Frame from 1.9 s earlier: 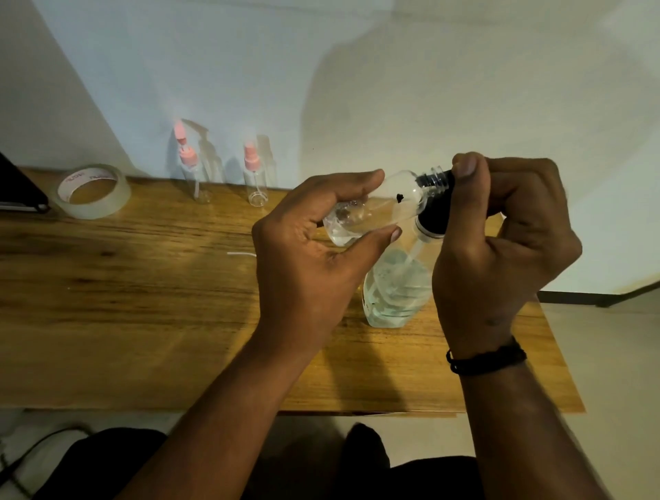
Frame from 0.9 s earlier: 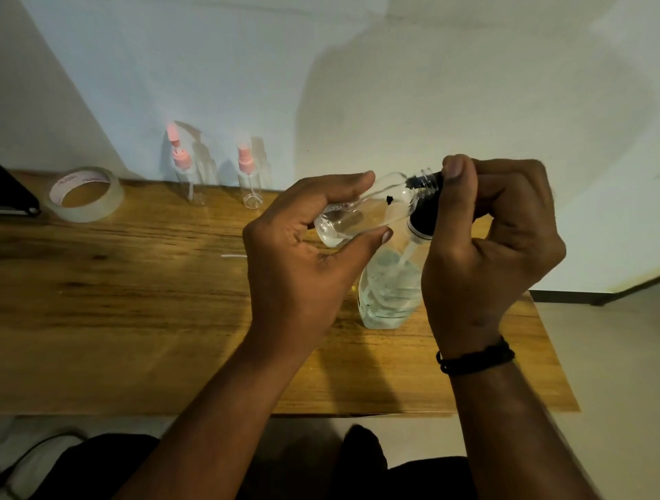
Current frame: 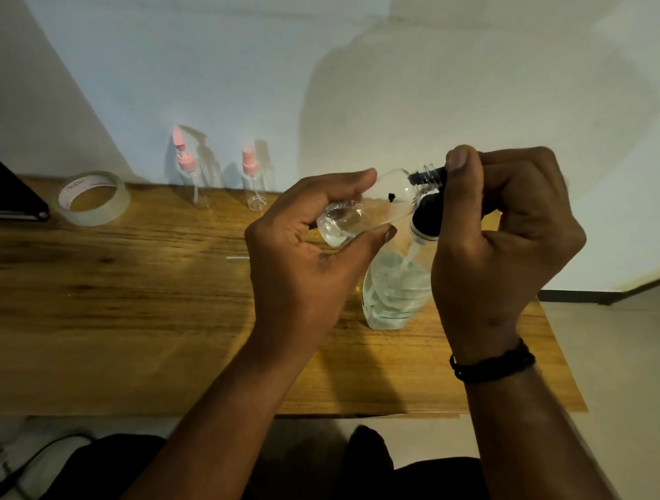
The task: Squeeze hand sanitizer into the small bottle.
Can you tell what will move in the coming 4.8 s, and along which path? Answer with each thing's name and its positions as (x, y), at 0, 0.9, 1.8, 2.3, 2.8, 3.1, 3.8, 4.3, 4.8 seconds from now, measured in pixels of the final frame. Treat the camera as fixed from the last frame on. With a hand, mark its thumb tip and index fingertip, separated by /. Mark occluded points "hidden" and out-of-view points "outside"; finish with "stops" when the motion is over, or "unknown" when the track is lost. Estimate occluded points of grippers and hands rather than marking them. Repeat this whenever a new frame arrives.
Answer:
right hand: (475, 160)/(449, 190) (468, 171)/(446, 198) (475, 160)/(451, 186) (470, 159)/(446, 186) (474, 163)/(458, 185) (472, 163)/(453, 186) (468, 170)/(446, 191) stops

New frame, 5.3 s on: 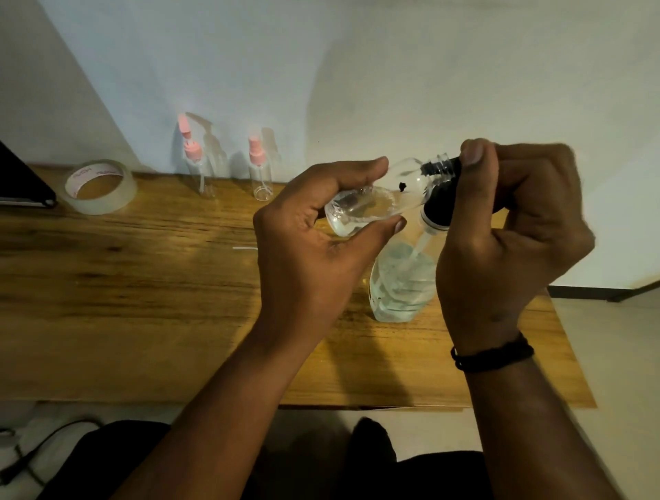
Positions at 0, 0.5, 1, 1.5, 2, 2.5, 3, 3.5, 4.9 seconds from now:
left hand: (392, 219)/(365, 168) (396, 219)/(368, 167) (394, 218)/(367, 164) (390, 216)/(363, 161) (393, 217)/(364, 163) (394, 219)/(367, 165) (400, 221)/(374, 164) (398, 219)/(371, 164) (391, 216)/(364, 151)

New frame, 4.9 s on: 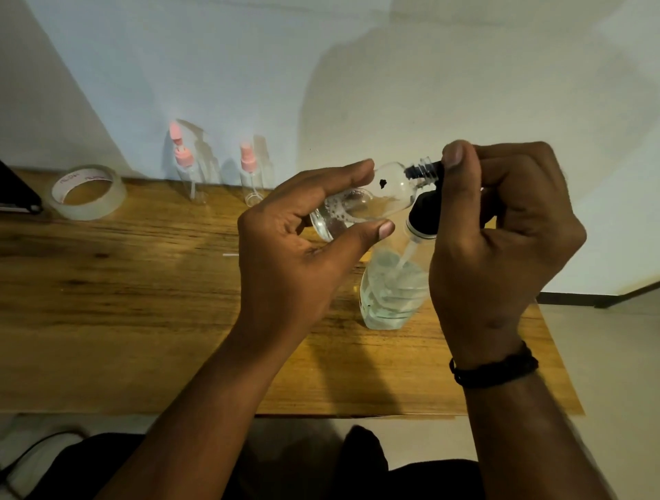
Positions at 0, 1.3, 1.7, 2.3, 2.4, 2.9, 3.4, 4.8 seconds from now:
left hand: (380, 224)/(353, 160) (383, 227)/(357, 169) (385, 228)/(359, 169) (385, 228)/(358, 171) (383, 230)/(357, 172) (382, 227)/(356, 173) (381, 228)/(355, 173) (383, 225)/(356, 165)
right hand: (471, 155)/(446, 182) (469, 164)/(444, 191) (476, 159)/(449, 189) (474, 163)/(447, 192) (471, 167)/(445, 196) (470, 163)/(443, 199) (470, 162)/(443, 200) (475, 149)/(455, 181)

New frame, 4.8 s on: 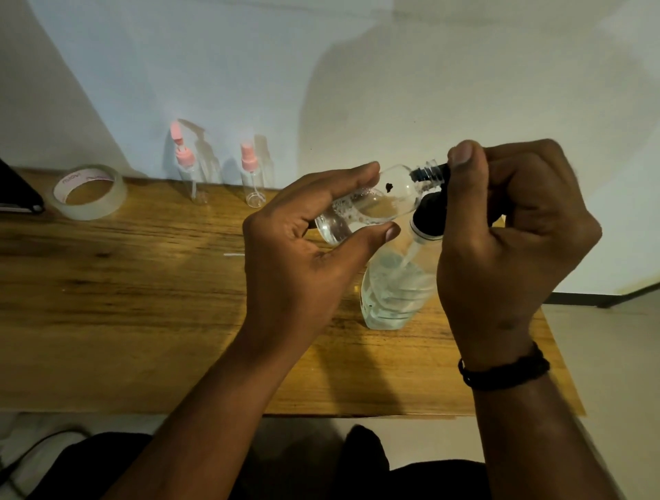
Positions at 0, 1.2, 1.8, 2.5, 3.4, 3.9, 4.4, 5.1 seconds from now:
right hand: (481, 150)/(460, 182) (478, 161)/(453, 195) (477, 160)/(460, 192) (472, 154)/(449, 188) (483, 155)/(470, 192) (475, 157)/(458, 186) (468, 161)/(443, 195) (466, 155)/(451, 189)

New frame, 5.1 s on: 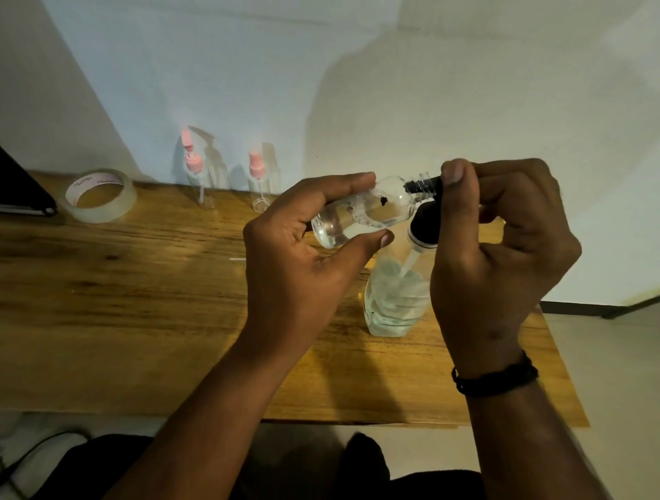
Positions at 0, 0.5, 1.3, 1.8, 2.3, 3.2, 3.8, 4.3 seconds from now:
right hand: (470, 167)/(455, 200) (475, 168)/(450, 202) (477, 170)/(456, 206) (470, 174)/(444, 204) (482, 178)/(455, 209) (476, 176)/(450, 209) stops

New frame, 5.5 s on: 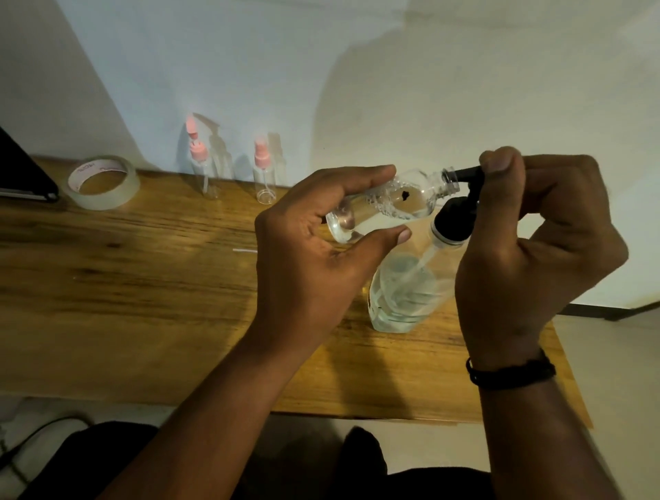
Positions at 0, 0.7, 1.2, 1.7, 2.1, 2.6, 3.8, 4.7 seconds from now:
right hand: (518, 161)/(484, 193) (498, 171)/(467, 205) (496, 171)/(466, 204) (494, 172)/(467, 205) (498, 170)/(468, 203) (498, 171)/(468, 207) (498, 165)/(469, 196) (503, 169)/(471, 200)

